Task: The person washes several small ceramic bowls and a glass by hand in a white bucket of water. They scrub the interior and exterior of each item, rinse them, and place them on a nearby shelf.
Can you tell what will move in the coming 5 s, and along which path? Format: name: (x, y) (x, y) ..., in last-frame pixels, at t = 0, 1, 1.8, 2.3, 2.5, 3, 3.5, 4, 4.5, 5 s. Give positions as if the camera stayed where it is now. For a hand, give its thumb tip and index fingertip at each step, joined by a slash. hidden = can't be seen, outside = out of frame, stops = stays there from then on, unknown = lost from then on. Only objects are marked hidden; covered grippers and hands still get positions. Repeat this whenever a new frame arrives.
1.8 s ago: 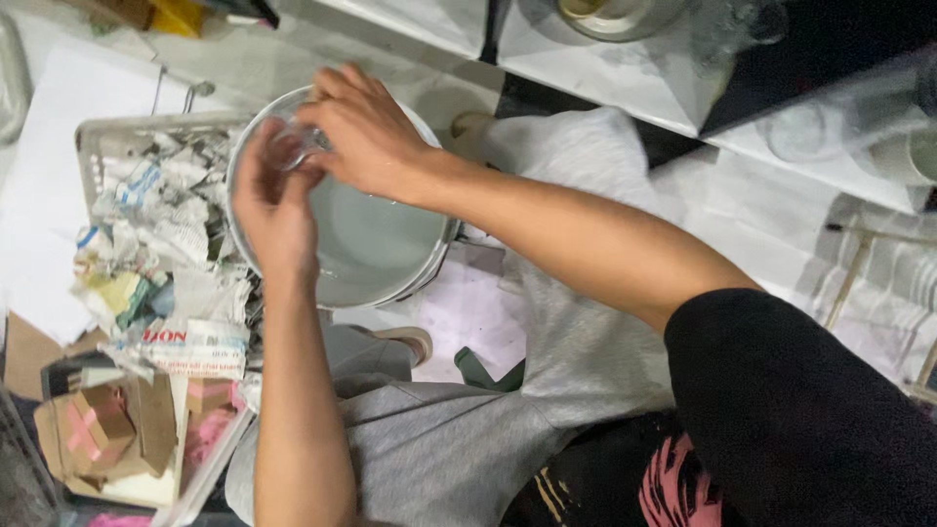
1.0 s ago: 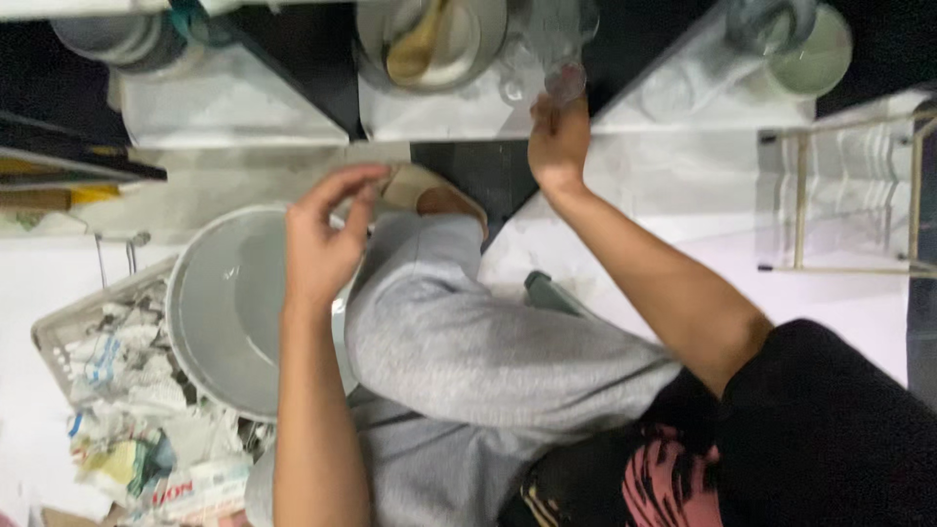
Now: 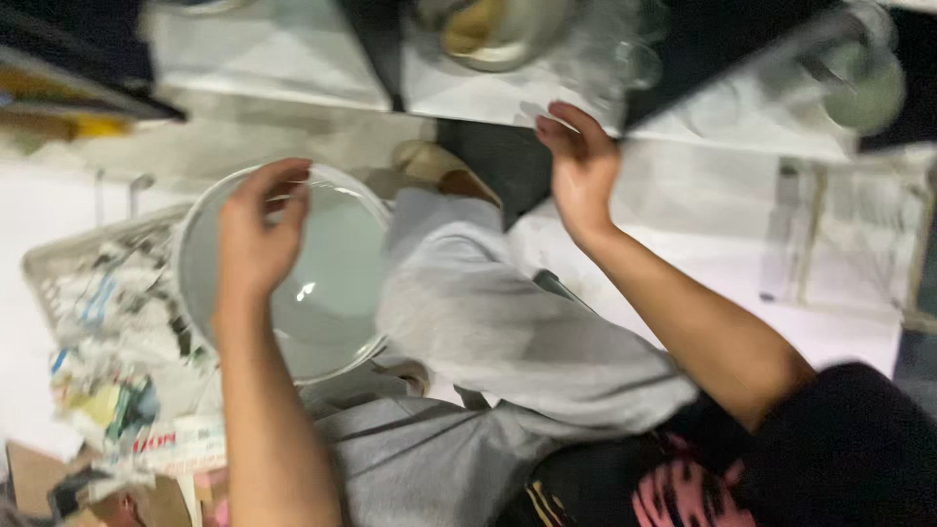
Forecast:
small blue-and-white ceramic bowl: hidden hidden outside outside (251, 13) (278, 37) (213, 133) (279, 245) (311, 246) (318, 238)
left hand: (303, 192)/(306, 166) (294, 216)/(259, 189) outside unknown
right hand: (551, 125)/(557, 104) (239, 84)/(252, 73) outside outside outside (271, 0)/(275, 2) (226, 115)/(224, 104) (317, 228)/(307, 206) (316, 224)/(336, 215) (319, 218)/(336, 229)

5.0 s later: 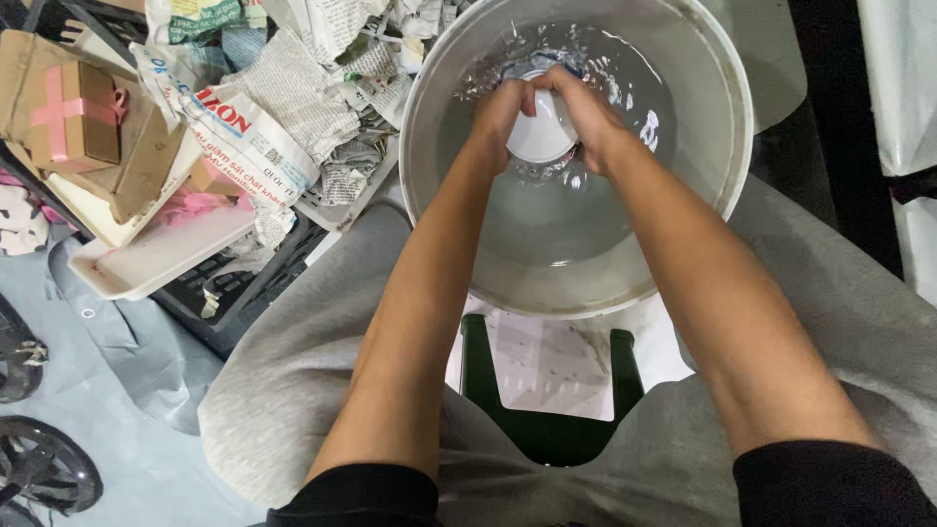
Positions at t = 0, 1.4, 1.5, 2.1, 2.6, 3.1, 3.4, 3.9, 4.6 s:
small blue-and-white ceramic bowl: (540, 123) (525, 122) (530, 120) (536, 112) (543, 141) (546, 163) (552, 159) (554, 182) (581, 174)
left hand: (530, 105)/(530, 106) (525, 110)/(507, 90) (525, 110)/(504, 90) (524, 121)/(504, 88) (530, 139)/(528, 106) (536, 142)/(535, 137) (533, 150)/(540, 123) (540, 199)/(525, 156) (557, 140)/(551, 120)
right hand: (542, 77)/(528, 94) (554, 112)/(558, 97) (553, 112)/(559, 91) (549, 130)/(564, 99) (562, 141)/(570, 108) (567, 154)/(578, 165) (571, 150)/(578, 155) (570, 191)/(576, 167) (577, 180)/(591, 160)

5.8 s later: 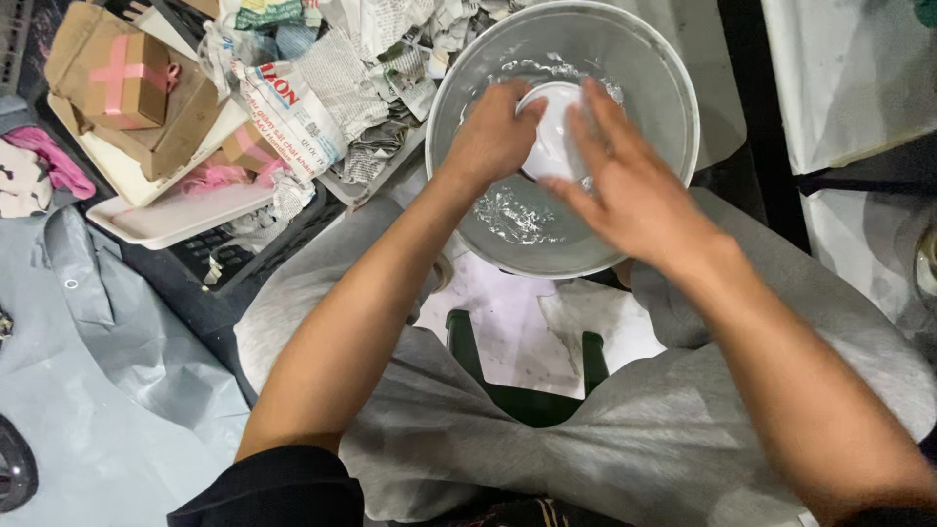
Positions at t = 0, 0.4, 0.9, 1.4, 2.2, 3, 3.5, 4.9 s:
small blue-and-white ceramic bowl: (556, 132) (564, 137) (591, 108) (571, 99) (562, 109) (575, 118) (584, 144) (570, 128)
left hand: (543, 95)/(533, 88) (542, 79)/(562, 102) (558, 87)/(578, 88) (535, 81)/(560, 91) (532, 83)/(552, 96) (534, 96)/(559, 106) (538, 106)/(563, 130) (516, 93)/(550, 94)
right hand: (556, 179)/(579, 108) (566, 153)/(564, 133) (609, 90)/(615, 49) (563, 138)/(576, 89) (555, 131)/(564, 105) (569, 120)/(594, 95) (589, 83)/(609, 94) (599, 116)/(591, 80)

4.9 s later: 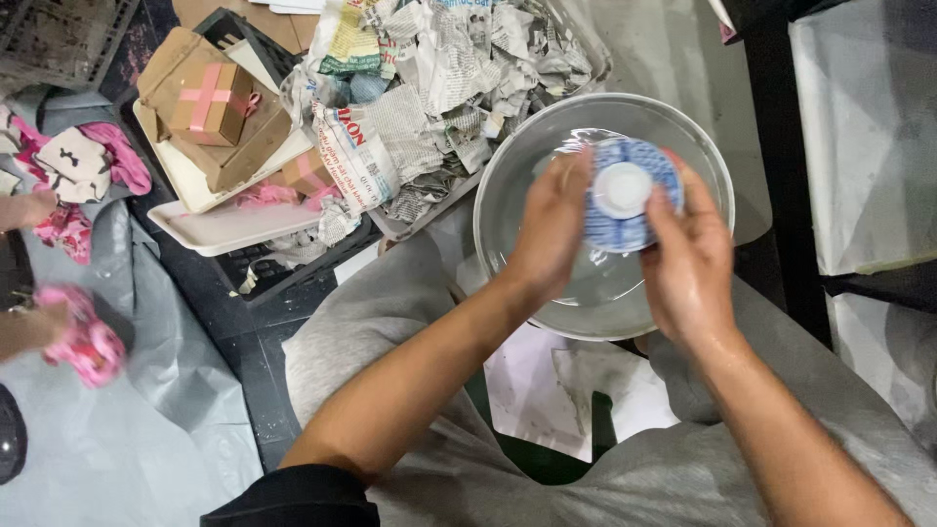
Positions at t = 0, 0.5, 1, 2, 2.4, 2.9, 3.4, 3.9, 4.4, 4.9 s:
small blue-and-white ceramic bowl: (625, 193) (632, 242) (660, 222) (649, 238) (605, 191) (603, 246) (607, 213) (615, 201) (599, 196) (601, 201)
left hand: (579, 155)/(607, 158) (647, 189)/(637, 192) (668, 228)/(663, 193) (639, 214)/(656, 221) (576, 154)/(603, 175) (578, 150)/(596, 208) (556, 142)/(596, 174) (586, 154)/(616, 160) (548, 128)/(621, 134) (580, 163)/(601, 177)
right hand: (659, 190)/(652, 155) (685, 171)/(650, 185) (703, 157)/(657, 171) (694, 144)/(683, 168) (608, 251)/(590, 185) (635, 194)/(631, 234) (627, 197)/(615, 192) (603, 257)/(584, 214) (592, 259)/(598, 222) (604, 229)/(608, 210)

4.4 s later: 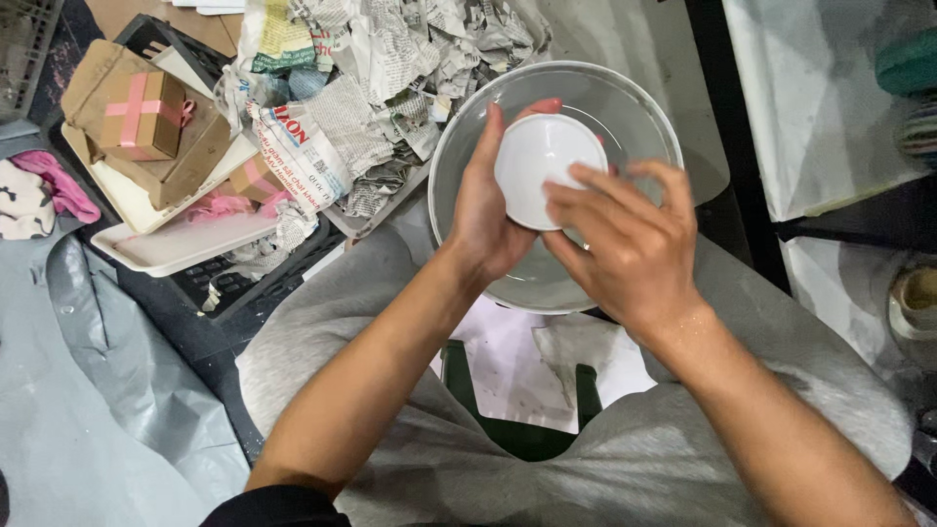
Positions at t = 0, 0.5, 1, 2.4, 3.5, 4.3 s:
small blue-and-white ceramic bowl: (550, 171) (562, 177) (543, 219) (602, 175) (565, 177) (571, 192)
left hand: (492, 106)/(567, 106) (539, 141)/(562, 153) (527, 207)/(519, 200) (570, 177)/(587, 165) (533, 246)/(546, 161) (542, 219)/(523, 163)
right hand: (551, 236)/(551, 198) (565, 205)/(568, 186) (559, 253)/(558, 230) (631, 188)/(603, 135) (576, 179)/(586, 196) (581, 195)/(603, 200)

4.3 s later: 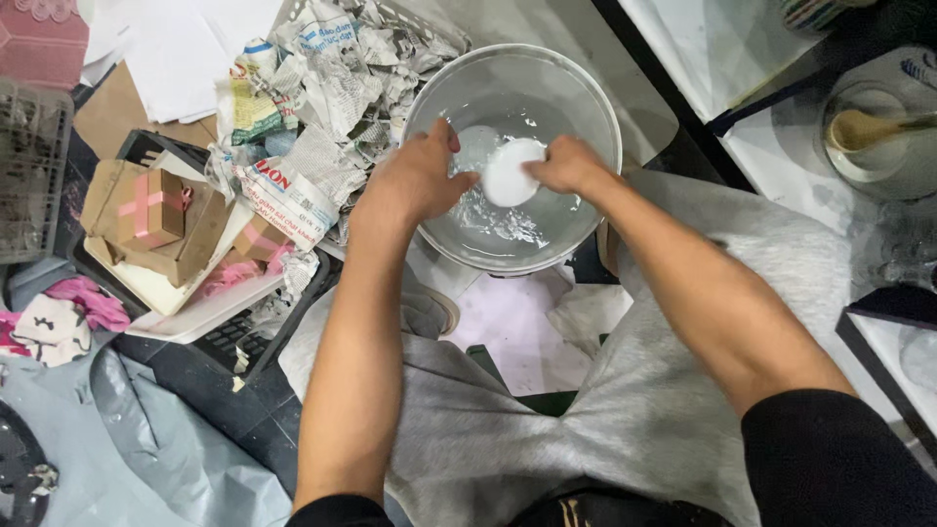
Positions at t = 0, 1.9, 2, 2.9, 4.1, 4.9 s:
small blue-and-white ceramic bowl: (477, 146) (477, 146) (477, 146) (464, 175) (491, 166) (479, 163)
left hand: (473, 181)/(446, 143) (488, 181)/(475, 158) (466, 170)/(462, 150) (478, 231)/(479, 220) (481, 184)/(461, 152) (457, 145)/(460, 140)

